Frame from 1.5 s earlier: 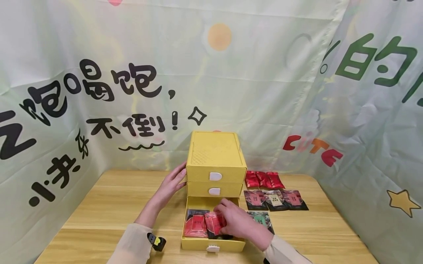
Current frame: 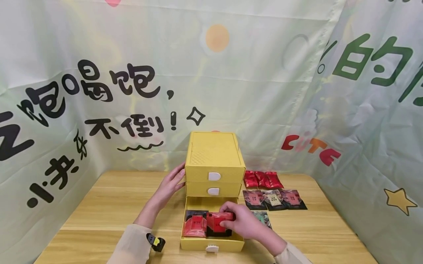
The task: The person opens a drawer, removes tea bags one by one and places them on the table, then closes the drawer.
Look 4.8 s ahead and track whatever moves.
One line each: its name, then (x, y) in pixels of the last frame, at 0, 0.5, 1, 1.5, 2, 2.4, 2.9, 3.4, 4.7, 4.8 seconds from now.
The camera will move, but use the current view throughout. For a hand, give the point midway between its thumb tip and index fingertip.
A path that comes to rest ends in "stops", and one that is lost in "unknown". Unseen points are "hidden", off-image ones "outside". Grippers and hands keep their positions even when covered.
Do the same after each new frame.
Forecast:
red and black tea bag: (219, 224) (225, 217) (233, 215) (251, 213) (270, 213) (281, 216) (284, 222) stops
right hand: (223, 223) (229, 215) (238, 209) (256, 204) (274, 204) (283, 208) (288, 214) (287, 217) (277, 206) (272, 204)

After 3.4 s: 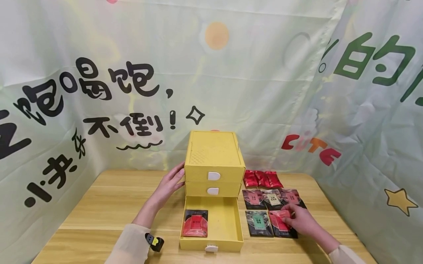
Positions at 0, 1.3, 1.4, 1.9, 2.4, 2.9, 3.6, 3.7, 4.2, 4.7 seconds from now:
right hand: (287, 217) (276, 206) (272, 204) (245, 202) (221, 206) (206, 213) (198, 219) (198, 219) (200, 223) (200, 223)

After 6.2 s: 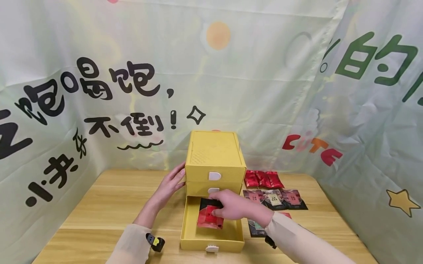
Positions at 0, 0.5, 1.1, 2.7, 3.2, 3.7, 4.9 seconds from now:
red and black tea bag: (210, 213) (223, 209) (248, 207) (310, 218) hidden hidden (309, 223)
right hand: (214, 212) (226, 207) (248, 202) (313, 211) unknown

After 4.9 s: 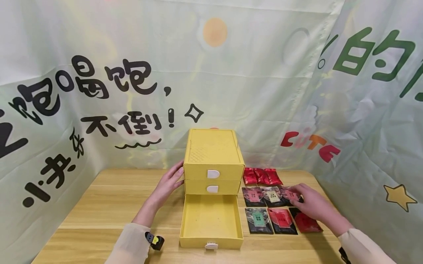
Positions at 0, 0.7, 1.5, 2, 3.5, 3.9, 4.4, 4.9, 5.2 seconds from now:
yellow drawer with white tab: (211, 222) (211, 222) (211, 222) (211, 222) (212, 215) (212, 210) (212, 205) (211, 202) (211, 201)
right hand: (294, 199) (261, 199) (217, 235) (206, 263) (213, 233) (217, 224) (217, 215) (217, 208) (216, 205)

